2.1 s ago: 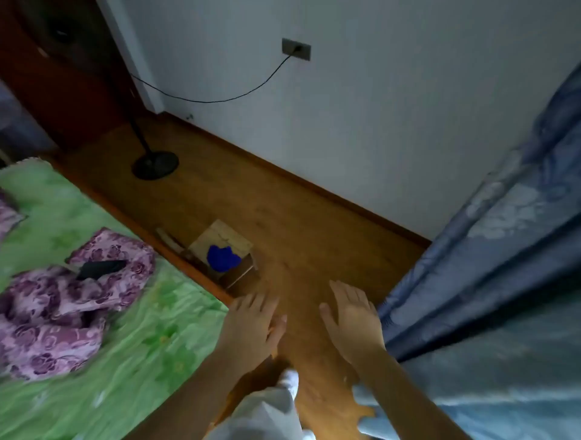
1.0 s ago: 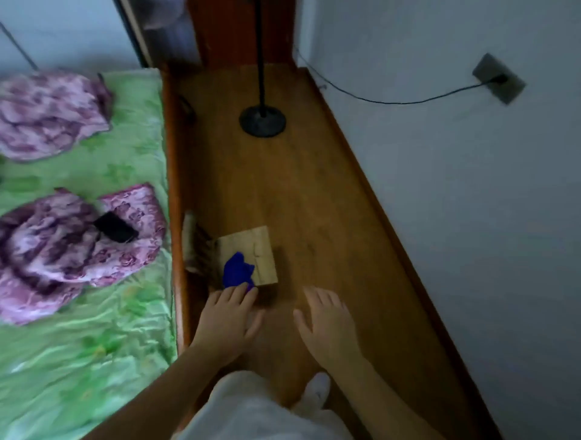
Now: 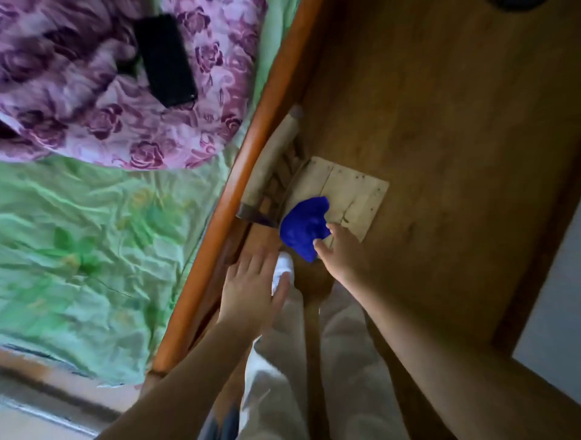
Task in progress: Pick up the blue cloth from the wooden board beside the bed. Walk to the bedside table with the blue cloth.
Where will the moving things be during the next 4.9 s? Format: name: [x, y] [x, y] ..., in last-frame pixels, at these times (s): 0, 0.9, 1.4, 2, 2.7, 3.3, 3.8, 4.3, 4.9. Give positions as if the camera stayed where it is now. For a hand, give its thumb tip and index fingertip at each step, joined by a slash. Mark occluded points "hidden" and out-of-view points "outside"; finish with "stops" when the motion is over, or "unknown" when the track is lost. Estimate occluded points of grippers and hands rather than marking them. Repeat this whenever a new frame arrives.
blue cloth: [304, 227] [305, 232] [372, 240] [318, 259] outside outside outside outside outside
left hand: [284, 275]/[273, 257] [288, 250]/[280, 241] [337, 293]/[308, 237] outside unknown
right hand: [315, 239]/[328, 224] [309, 223]/[313, 214] [437, 285]/[458, 220] outside/[389, 361] unknown

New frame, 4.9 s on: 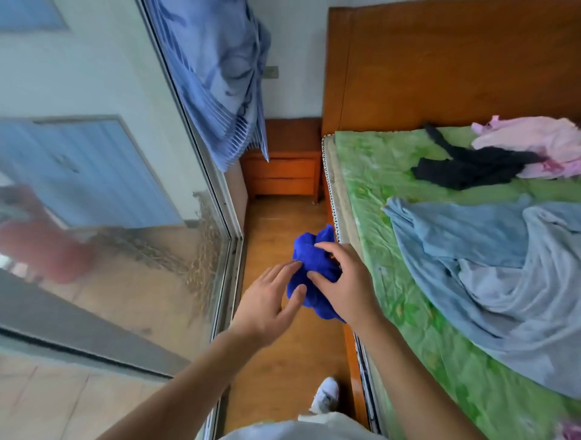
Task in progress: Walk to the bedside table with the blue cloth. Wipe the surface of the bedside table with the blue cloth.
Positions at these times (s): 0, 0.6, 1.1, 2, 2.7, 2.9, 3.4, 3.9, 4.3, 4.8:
blue cloth: [315, 271] [321, 191] [313, 131] [320, 91] [292, 120] [287, 134] [288, 138] stops
left hand: [303, 284]/[301, 264] [312, 191]/[309, 185] [304, 126]/[305, 127] [315, 85]/[313, 89] [288, 115]/[289, 117] [286, 128]/[285, 133] [276, 140]/[275, 141] [278, 147]/[276, 146] stops
right hand: [312, 276]/[316, 248] [316, 191]/[318, 172] [309, 130]/[314, 116] [317, 89]/[319, 83] [290, 118]/[293, 116] [288, 132]/[291, 130] [286, 139]/[289, 136] [286, 143]/[289, 139] stops

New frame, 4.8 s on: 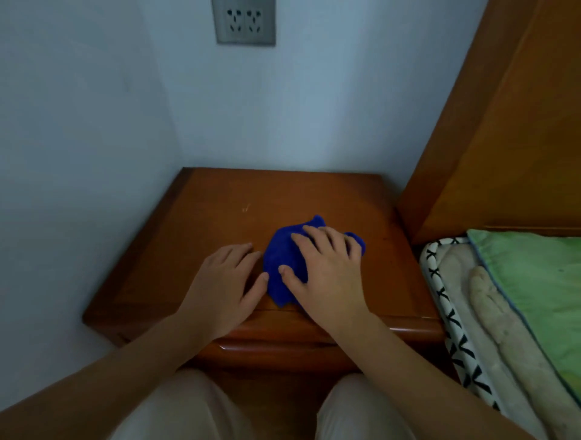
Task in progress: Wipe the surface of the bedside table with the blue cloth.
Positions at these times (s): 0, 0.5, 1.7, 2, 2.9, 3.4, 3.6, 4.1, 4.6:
blue cloth: [302, 256] [324, 233] [357, 187] [353, 212] [282, 210] [301, 187] [266, 179] [200, 186] [206, 183]
left hand: [265, 272]/[260, 257] [246, 248]/[246, 229] [245, 246]/[246, 227] [245, 246]/[246, 228] [244, 247]/[245, 229] [207, 256]/[208, 234] stops
right hand: [284, 264]/[295, 237] [295, 235]/[318, 205] [345, 186]/[357, 174] [340, 216]/[346, 197] [264, 216]/[270, 196] [277, 185]/[292, 173] [241, 177]/[258, 165] [188, 194]/[186, 181] [192, 189]/[194, 177]

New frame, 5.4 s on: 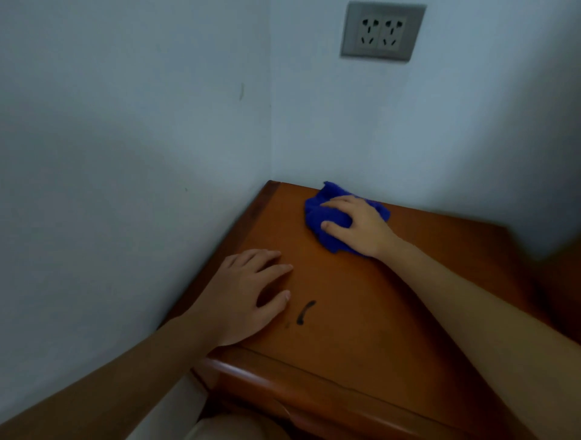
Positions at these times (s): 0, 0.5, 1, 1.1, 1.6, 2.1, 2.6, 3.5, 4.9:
blue cloth: [338, 216] [397, 220] [446, 233] [440, 239] [476, 255] [505, 350] [489, 281] [446, 268] [396, 270]
left hand: [286, 291]/[290, 265] [287, 293]/[290, 267] [286, 293]/[291, 268] [287, 294]/[291, 269] [287, 294]/[290, 269] [316, 314]/[302, 283] [322, 323]/[313, 293] [318, 322]/[312, 295] [317, 328]/[313, 301]
right hand: [323, 221]/[324, 206] [373, 212]/[387, 203] [421, 222]/[436, 211] [415, 238]/[423, 223] [456, 253]/[465, 238] [482, 352]/[487, 314] [455, 261]/[470, 253] [414, 250]/[426, 240] [364, 252]/[378, 239]

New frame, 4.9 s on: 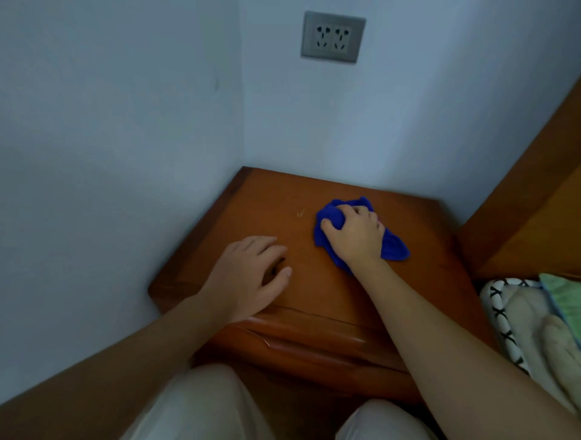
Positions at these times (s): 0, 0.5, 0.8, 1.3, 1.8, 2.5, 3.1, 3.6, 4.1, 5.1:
blue cloth: [350, 233] [317, 214] [288, 209] [264, 195] [253, 197] [331, 252] [363, 277] [401, 307] [437, 305] [431, 258]
left hand: [286, 271]/[283, 255] [235, 273]/[235, 256] [235, 276]/[236, 256] [234, 275]/[235, 255] [234, 276]/[235, 255] [234, 273]/[234, 257] [239, 272]/[235, 258] [357, 288]/[346, 265] [359, 295]/[345, 271] [358, 292]/[346, 272]
right hand: [325, 219]/[337, 210] [290, 205]/[301, 197] [267, 205]/[271, 196] [242, 189]/[251, 180] [229, 192]/[237, 182] [309, 247]/[312, 230] [335, 275]/[339, 250] [377, 306]/[375, 278] [417, 295]/[422, 273] [417, 244]/[426, 225]

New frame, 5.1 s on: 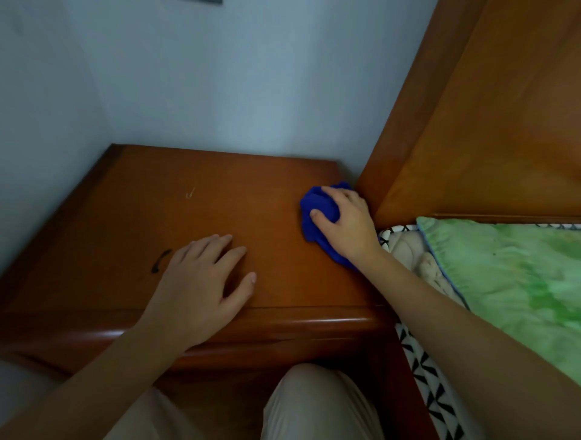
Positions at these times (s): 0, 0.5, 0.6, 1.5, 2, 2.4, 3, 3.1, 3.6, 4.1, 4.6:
blue cloth: [330, 220] [322, 210] [325, 203] [277, 253] [248, 221] [241, 225] [193, 212] [166, 236] [150, 220] [165, 213] [100, 222]
left hand: [252, 273]/[244, 252] [252, 273]/[245, 249] [252, 272]/[244, 250] [183, 290]/[184, 273] [122, 295]/[123, 271] [121, 294]/[123, 271] [122, 296]/[123, 272] [122, 296]/[125, 271] [123, 299]/[124, 271] [123, 297]/[123, 271] [49, 365]/[50, 322]
right hand: [314, 209]/[322, 188] [309, 201]/[310, 189] [307, 187]/[313, 179] [247, 251]/[244, 230] [213, 210]/[221, 195] [214, 218]/[216, 201] [161, 211]/[164, 195] [143, 246]/[135, 228] [130, 228]/[123, 212] [143, 211]/[140, 196] [68, 227]/[64, 213]

